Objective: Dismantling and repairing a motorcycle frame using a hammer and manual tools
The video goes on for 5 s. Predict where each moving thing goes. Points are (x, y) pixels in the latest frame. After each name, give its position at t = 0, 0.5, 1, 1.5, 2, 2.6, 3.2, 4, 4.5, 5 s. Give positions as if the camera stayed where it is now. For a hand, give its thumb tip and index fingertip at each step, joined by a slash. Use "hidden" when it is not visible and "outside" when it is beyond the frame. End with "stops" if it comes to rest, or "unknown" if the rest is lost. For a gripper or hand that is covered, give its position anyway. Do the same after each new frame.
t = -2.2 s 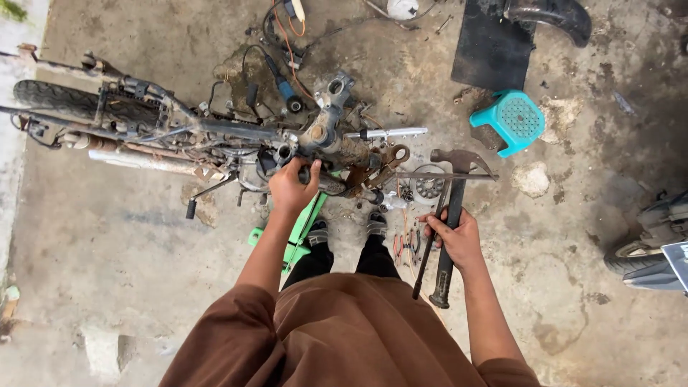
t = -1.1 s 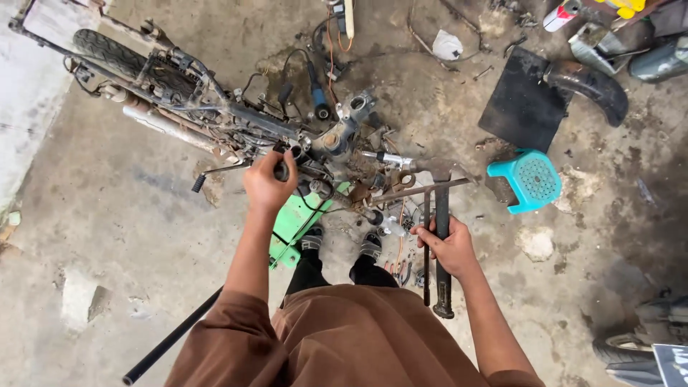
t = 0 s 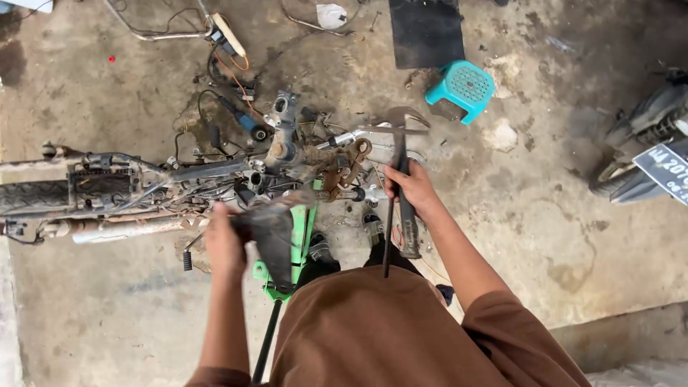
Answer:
claw hammer with black handle: (403, 175) (504, 221) (536, 244) (498, 227) (489, 222) (453, 198) (449, 248) (391, 228) (340, 204) (380, 167)
T-handle socket wrench: (391, 193) (493, 234) (525, 254) (491, 234) (478, 226) (257, 159) (250, 151) (238, 147) (257, 122) (251, 120)
dark metal bracket with ring ends: (269, 231) (386, 227) (415, 186) (427, 203) (446, 175) stops
left hand: (231, 199)/(245, 207) (392, 213)/(393, 209) (428, 179)/(423, 176) (447, 188)/(415, 190) (481, 240)/(472, 249) (294, 196)/(278, 210) (279, 167)/(266, 181) (279, 177)/(254, 177) (266, 172)/(249, 167) (269, 170)/(249, 162)
right hand: (383, 168)/(387, 171) (489, 210)/(490, 217) (524, 235)/(525, 243) (491, 216)/(489, 222) (488, 207)/(481, 217) (447, 184)/(439, 194) (442, 228)/(434, 237) (387, 207)/(384, 211) (348, 196)/(344, 197) (379, 150)/(382, 155)

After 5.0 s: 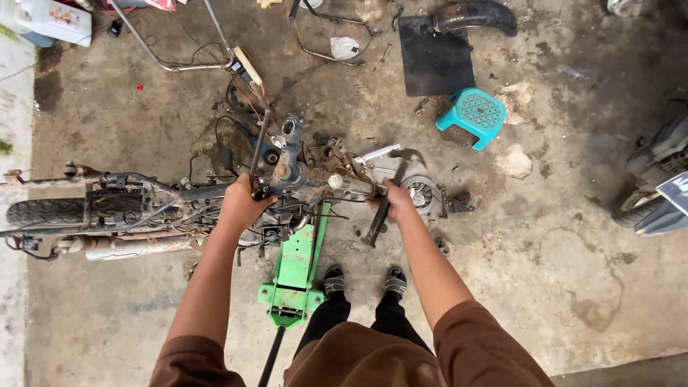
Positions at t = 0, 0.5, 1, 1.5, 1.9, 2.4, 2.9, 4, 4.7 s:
claw hammer with black handle: (388, 196) (388, 209) (402, 243) (397, 210) (387, 214) (309, 179) (321, 207) (304, 241) (323, 210)
T-handle socket wrench: (259, 148) (257, 157) (261, 159) (230, 233) (246, 228) (267, 303) (279, 350) (282, 302) (273, 258)
left hand: (274, 198)/(255, 189) (277, 193)/(257, 194) (276, 195)/(258, 198) (256, 253)/(250, 261) (274, 233)/(271, 249) (289, 304)/(301, 318) (312, 351)/(326, 364) (301, 307)/(312, 322) (286, 266)/(298, 281)
right hand: (387, 178)/(390, 184) (380, 207)/(381, 219) (398, 227)/(389, 240) (392, 190)/(388, 205) (372, 185)/(371, 199) (297, 195)/(310, 190) (317, 222)/(335, 217) (296, 247)/(314, 240) (317, 218)/(317, 218)

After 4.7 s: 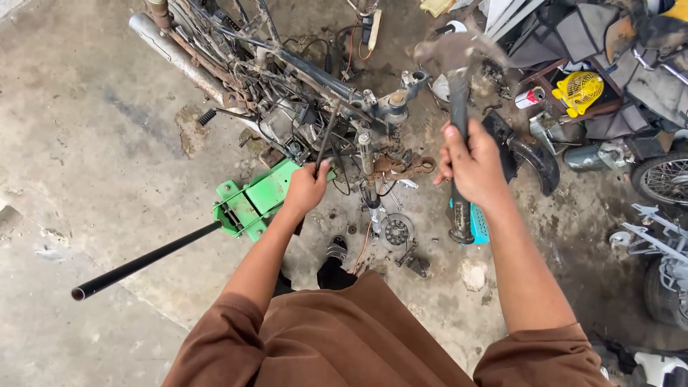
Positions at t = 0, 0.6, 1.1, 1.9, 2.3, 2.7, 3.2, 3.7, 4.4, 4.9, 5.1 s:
claw hammer with black handle: (459, 129) (376, 179) (453, 101) (448, 133) (457, 103) (475, 181) (446, 213) (375, 263) (383, 280) (379, 219) (408, 166)
T-handle socket wrench: (323, 148) (313, 126) (300, 128) (325, 123) (326, 111) (325, 94) (329, 105) (341, 100) (342, 103) (327, 92) (327, 92)
left hand: (326, 163)/(320, 182) (315, 133)/(312, 154) (308, 149)/(304, 169) (321, 143)/(317, 160) (318, 132)/(312, 150) (321, 125)/(314, 144) (322, 126)/(305, 140) (329, 111)/(318, 118) (329, 117)/(328, 105) (257, 174)/(259, 159) (207, 185)/(202, 171)
right hand: (452, 129)/(444, 132) (376, 183)/(389, 187) (437, 113)/(432, 120) (417, 144)/(422, 143) (441, 115)/(446, 115) (464, 181)/(461, 190) (437, 212)/(431, 215) (369, 256)/(365, 268) (373, 275)/(366, 279) (374, 214)/(368, 220) (391, 168)/(389, 175)

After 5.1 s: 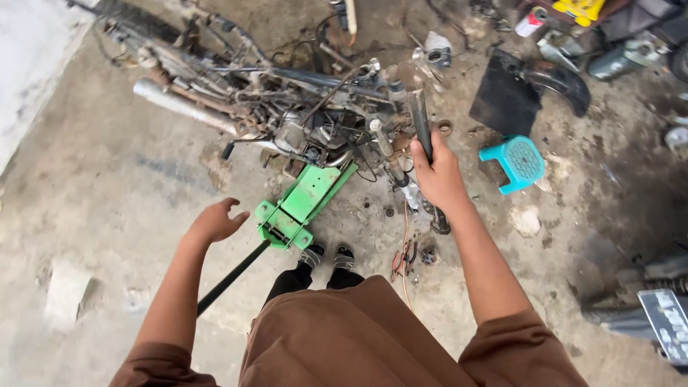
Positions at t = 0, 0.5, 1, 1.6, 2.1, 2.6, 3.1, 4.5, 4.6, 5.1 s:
claw hammer with black handle: (424, 140) (394, 156) (425, 200) (386, 190) (333, 167) (331, 149) (307, 148) (294, 136) (300, 118) (280, 140)
motorcycle steering fork with grey triple clamp: (400, 77) (400, 77) (400, 77) (400, 71) (399, 68) (406, 53) (404, 58) (410, 66) (402, 66) (411, 61)
left hand: (248, 216)/(240, 205) (282, 213)/(276, 202) (325, 155)/(322, 145) (398, 86)/(408, 55) (398, 86)/(414, 55) (403, 64)/(416, 47) (402, 76)/(421, 53) (406, 61)/(423, 62) stops
right hand: (408, 147)/(408, 154) (398, 157)/(402, 152) (416, 198)/(414, 214) (374, 185)/(373, 197) (326, 160)/(325, 172) (319, 147)/(317, 158) (303, 139)/(292, 149) (293, 128)/(276, 135) (311, 110)/(289, 116) (275, 141)/(267, 144)

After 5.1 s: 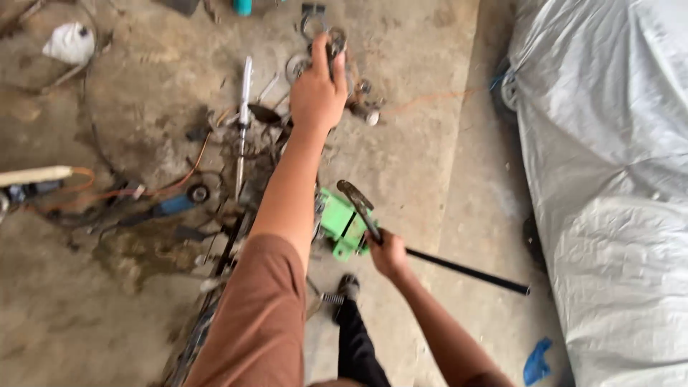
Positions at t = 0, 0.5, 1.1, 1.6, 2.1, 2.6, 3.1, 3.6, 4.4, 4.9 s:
claw hammer with black handle: (372, 228) (437, 169) (462, 160) (503, 198) (374, 236) (581, 201) (557, 128) (408, 211) (478, 141) (389, 227)
motorcycle steering fork with grey triple clamp: (328, 56) (330, 65) (329, 61) (326, 63) (324, 66) (327, 62) (329, 61) (329, 74) (327, 65) (329, 63)
right hand: (375, 232)/(380, 241) (441, 173)/(433, 189) (429, 159)/(427, 176) (491, 193)/(480, 215) (369, 226)/(375, 241) (495, 162)/(475, 178) (509, 146)/(487, 142) (399, 202)/(409, 228) (449, 147)/(450, 178) (380, 229)/(380, 238)

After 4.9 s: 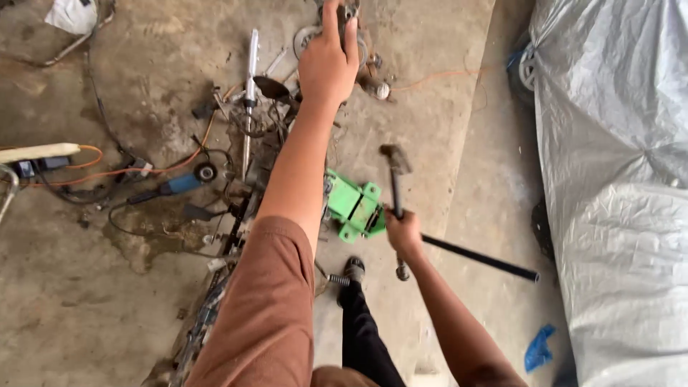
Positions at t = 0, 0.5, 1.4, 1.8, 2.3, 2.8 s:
claw hammer with black handle: (398, 204) (401, 196) (411, 202) (423, 148) (681, 88) (418, 190)
motorcycle steering fork with grey triple clamp: (342, 24) (349, 21) (341, 33) (340, 22) (339, 25) (338, 37)
right hand: (389, 206)/(389, 215) (384, 196)/(390, 212) (399, 203)/(403, 219) (458, 147)/(460, 155) (634, 72)/(613, 110) (409, 183)/(415, 204)

